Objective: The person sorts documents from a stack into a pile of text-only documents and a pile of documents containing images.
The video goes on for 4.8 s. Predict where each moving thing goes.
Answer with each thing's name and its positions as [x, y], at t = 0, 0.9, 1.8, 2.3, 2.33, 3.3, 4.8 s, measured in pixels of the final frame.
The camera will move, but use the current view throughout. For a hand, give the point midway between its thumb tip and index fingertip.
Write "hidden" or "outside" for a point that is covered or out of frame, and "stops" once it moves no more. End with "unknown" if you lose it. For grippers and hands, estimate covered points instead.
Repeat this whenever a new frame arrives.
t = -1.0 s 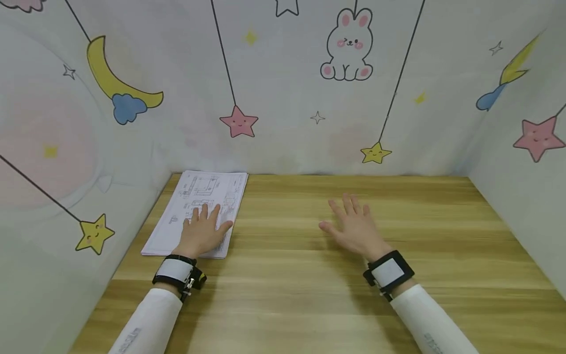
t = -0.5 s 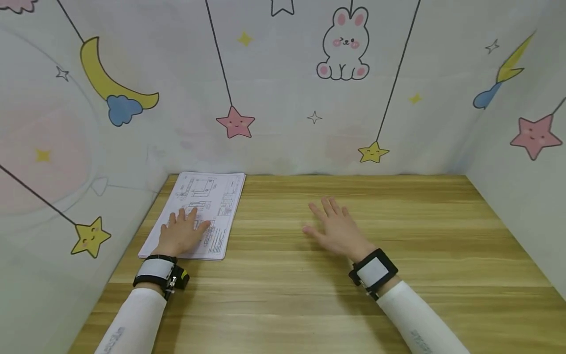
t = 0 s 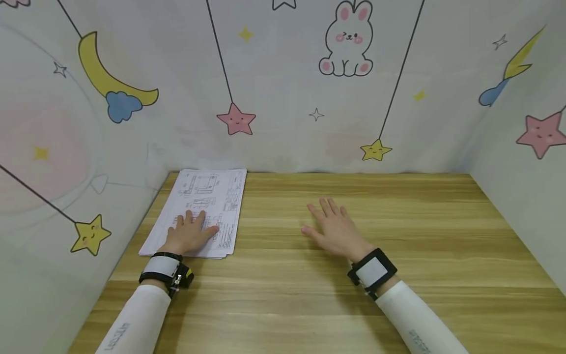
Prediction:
technical drawing sheet: [198, 211] [208, 212] [211, 211] [210, 211] [210, 211] [220, 208] [237, 205]
left hand: [208, 219] [186, 210] [187, 220] [184, 217] [184, 218] [181, 208] [193, 199]

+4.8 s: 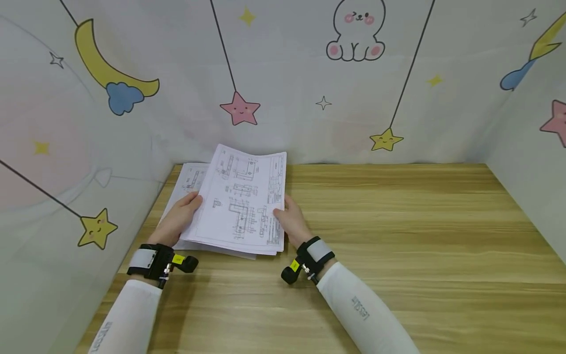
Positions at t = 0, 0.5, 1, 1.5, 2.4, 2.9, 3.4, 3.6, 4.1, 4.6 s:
technical drawing sheet: [241, 199] [256, 201] [251, 197] [250, 194] [263, 190] [281, 189] [312, 190] [323, 191] [351, 196] [376, 201]
text-only document: [225, 248] [209, 212] [231, 213] stops
left hand: [198, 192] [196, 203] [197, 199] [212, 195] [232, 195] [250, 194] [277, 198] [288, 199] [316, 203] [338, 208]
right hand: [273, 199] [282, 200] [279, 196] [279, 194] [289, 190] [307, 190] [335, 192] [347, 193] [375, 195] [399, 201]

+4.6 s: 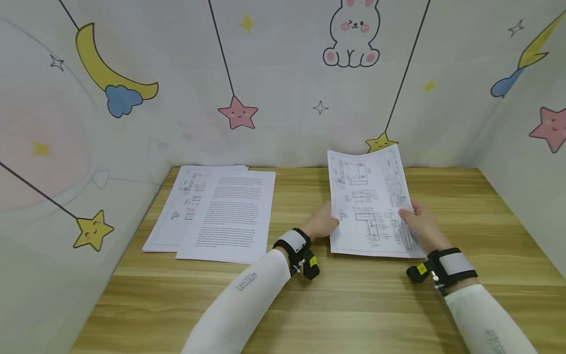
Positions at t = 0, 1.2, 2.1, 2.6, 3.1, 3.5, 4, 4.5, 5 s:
technical drawing sheet: [371, 204] [399, 210] stops
left hand: [334, 211] [359, 224] [332, 207] [274, 185] [229, 186] [211, 199] [211, 211] [211, 212] [205, 209]
right hand: [395, 204] [426, 210] [382, 199] [348, 190] [324, 193] [308, 199] [289, 204] [283, 208] [284, 211]

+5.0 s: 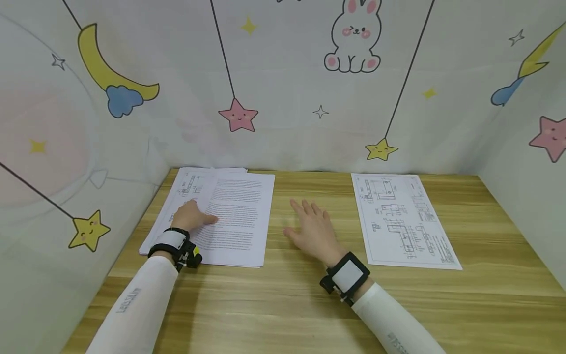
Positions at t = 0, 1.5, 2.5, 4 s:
text-only document: [230, 216] [283, 188] [309, 201] [302, 215]
left hand: [203, 211] [250, 183] [274, 200] [264, 215]
right hand: [282, 214] [312, 192] [336, 201] [328, 215]

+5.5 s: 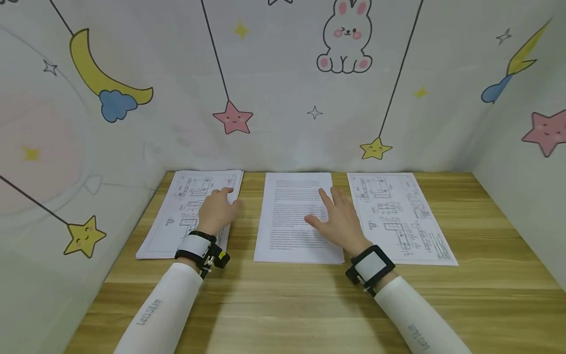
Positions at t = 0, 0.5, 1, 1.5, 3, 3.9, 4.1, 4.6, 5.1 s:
technical drawing sheet with red mark: [192, 211] [192, 211] [192, 211] [192, 211] [202, 211] [204, 211] [204, 210] [208, 208] [208, 204]
left hand: [233, 195] [211, 198] [178, 206] [171, 224] [186, 222] [186, 223] [185, 221] [190, 219] [182, 204]

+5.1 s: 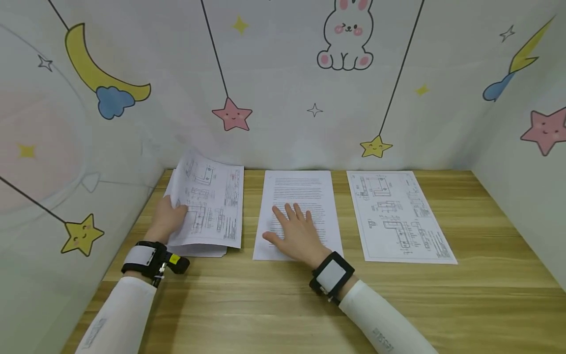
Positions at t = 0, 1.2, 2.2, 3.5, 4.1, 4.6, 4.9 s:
technical drawing sheet with red mark: [207, 203] [272, 185] [314, 182] [386, 196] [394, 207] [394, 212] [394, 215]
left hand: [181, 202] [246, 188] [279, 192] [344, 214] [354, 223] [354, 232] [354, 234]
right hand: [264, 219] [299, 186] [339, 184] [407, 194] unknown

